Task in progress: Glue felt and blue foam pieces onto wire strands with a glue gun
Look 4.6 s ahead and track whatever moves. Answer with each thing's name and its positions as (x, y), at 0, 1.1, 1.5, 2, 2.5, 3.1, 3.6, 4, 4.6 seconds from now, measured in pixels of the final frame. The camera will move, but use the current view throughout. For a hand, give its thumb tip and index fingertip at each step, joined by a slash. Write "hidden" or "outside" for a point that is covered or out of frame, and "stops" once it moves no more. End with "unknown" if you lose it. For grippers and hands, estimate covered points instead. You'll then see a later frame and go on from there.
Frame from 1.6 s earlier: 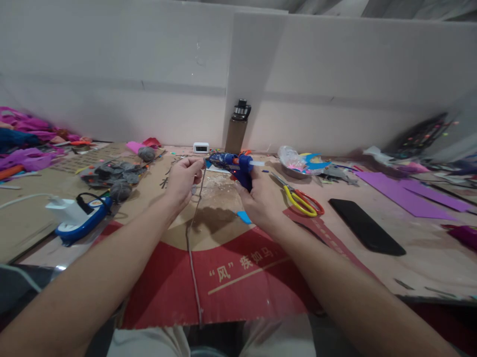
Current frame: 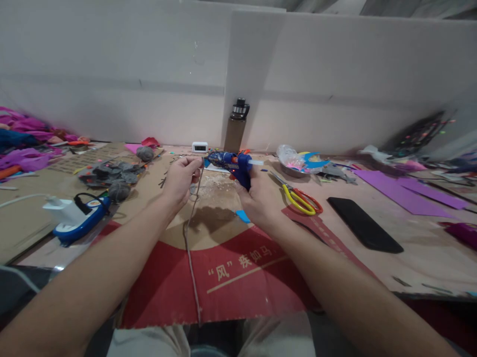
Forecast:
blue hot glue gun: (236, 162) (236, 162) (236, 161) (238, 161) (251, 174) (269, 192) stops
small blue foam piece: (206, 163) (207, 162) (207, 162) (207, 161) (198, 159) (207, 164) (206, 164) (212, 165) (221, 169)
gray yarn strand: (187, 243) (190, 244) (195, 244) (195, 244) (192, 243) (194, 245) (193, 244) (193, 242) (198, 239)
left hand: (205, 160)/(199, 167) (205, 160)/(200, 166) (205, 160)/(200, 166) (204, 160)/(200, 165) (196, 157)/(193, 160) (205, 162)/(204, 163) (204, 160)/(202, 163) (211, 163)/(211, 163) (218, 167)/(221, 167)

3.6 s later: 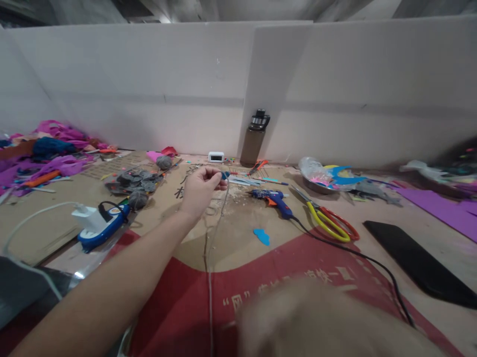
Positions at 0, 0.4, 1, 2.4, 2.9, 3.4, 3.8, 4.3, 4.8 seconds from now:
small blue foam piece: (225, 176) (232, 178) (241, 183) (246, 185) (244, 186) (249, 192) (246, 194) (242, 187) (204, 163)
gray yarn strand: (208, 263) (209, 260) (215, 258) (220, 253) (219, 253) (221, 256) (220, 257) (220, 257) (245, 240)
left hand: (223, 172)/(221, 175) (230, 175)/(230, 175) (238, 181)/(241, 180) (245, 184)/(244, 185) (244, 184)/(242, 186) (250, 185)/(247, 193) (250, 185)/(247, 194) (244, 182)/(241, 187) (204, 159)/(202, 164)
right hand: (258, 327)/(243, 326) (247, 191)/(256, 204) (244, 186)/(246, 190) (248, 184)/(254, 195) (245, 185)/(248, 189) (250, 189)/(256, 194) (249, 190)/(254, 197) (249, 195)/(251, 192) (252, 193)/(250, 196)

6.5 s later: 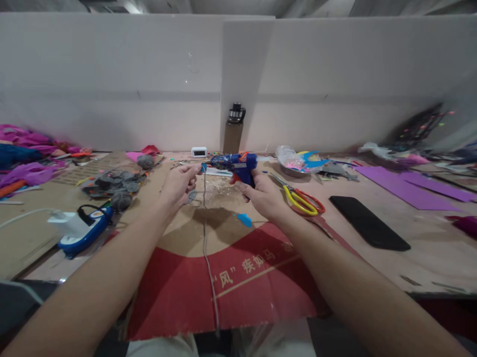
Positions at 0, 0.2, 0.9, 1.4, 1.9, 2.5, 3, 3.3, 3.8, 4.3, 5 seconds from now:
blue hot glue gun: (239, 164) (238, 166) (236, 169) (235, 169) (235, 169) (234, 170) (234, 170) (239, 166) (250, 182) (265, 192) (265, 192)
small blue foam piece: (203, 168) (205, 170) (206, 170) (205, 171) (206, 169) (205, 169) (204, 168) (203, 167) (208, 170) (216, 173) (218, 180)
gray yarn strand: (205, 248) (205, 250) (205, 251) (205, 251) (205, 252) (205, 251) (205, 250) (205, 250) (205, 250) (205, 248) (223, 242)
left hand: (203, 166)/(200, 171) (203, 167)/(201, 171) (205, 167)/(203, 174) (204, 166)/(203, 173) (204, 166)/(204, 173) (204, 165)/(202, 172) (204, 165)/(202, 172) (201, 165)/(198, 172) (207, 168)/(206, 172) (214, 172)/(215, 173) (219, 176)/(220, 179)
right hand: (236, 181)/(233, 177) (235, 183)/(232, 176) (236, 185)/(234, 181) (235, 186)/(233, 178) (236, 185)/(233, 177) (235, 186)/(232, 175) (236, 187)/(233, 176) (235, 184)/(235, 176) (252, 188)/(257, 184) (212, 184)/(221, 178) (225, 175)/(222, 178)

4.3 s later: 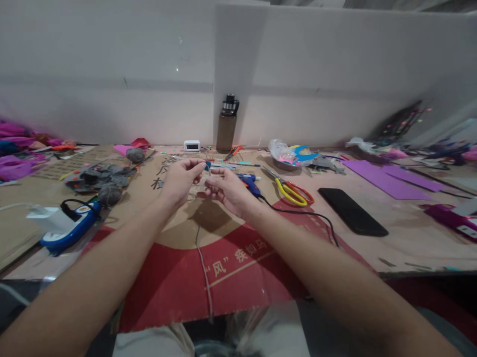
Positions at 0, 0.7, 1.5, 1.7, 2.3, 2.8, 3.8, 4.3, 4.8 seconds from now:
small blue foam piece: (208, 166) (210, 172) (214, 177) (215, 177) (215, 178) (211, 179) (213, 174) stops
gray yarn strand: (198, 241) (215, 234) (214, 236) (215, 235) (213, 237) (213, 237) (209, 244) stops
left hand: (206, 164)/(207, 166) (212, 169)/(212, 172) (216, 176)/(218, 178) (217, 176)/(218, 178) (216, 177)/(217, 179) (214, 177)/(211, 180) (213, 170)/(213, 169) stops
right hand: (204, 177)/(213, 171) (218, 168)/(215, 171) (216, 170)/(218, 174) (217, 170)/(219, 175) (216, 172)/(219, 176) (216, 175)/(216, 173) (216, 172)/(217, 181) (219, 171)/(219, 182) (218, 170)/(221, 181)

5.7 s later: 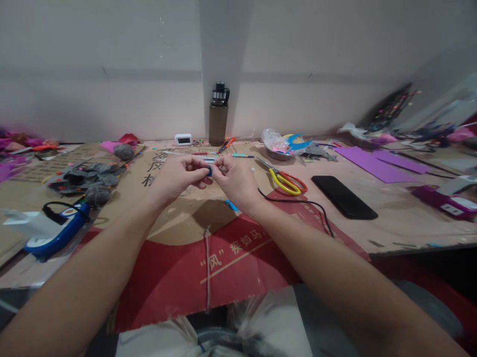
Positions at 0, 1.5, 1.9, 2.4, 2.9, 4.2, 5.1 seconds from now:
small blue foam piece: (209, 172) (211, 170) (210, 171) (210, 171) (206, 169) (214, 167) (198, 163)
left hand: (212, 170)/(211, 169) (199, 162)/(206, 162) (214, 170)/(210, 174) (213, 168)/(211, 170) (207, 165)/(207, 169) (211, 164)/(213, 167) (196, 163)/(195, 168)
right hand: (212, 166)/(213, 172) (215, 163)/(216, 170) (213, 164)/(215, 171) (214, 164)/(216, 171) (212, 166)/(215, 169) (218, 161)/(222, 167) (242, 183)/(243, 180)

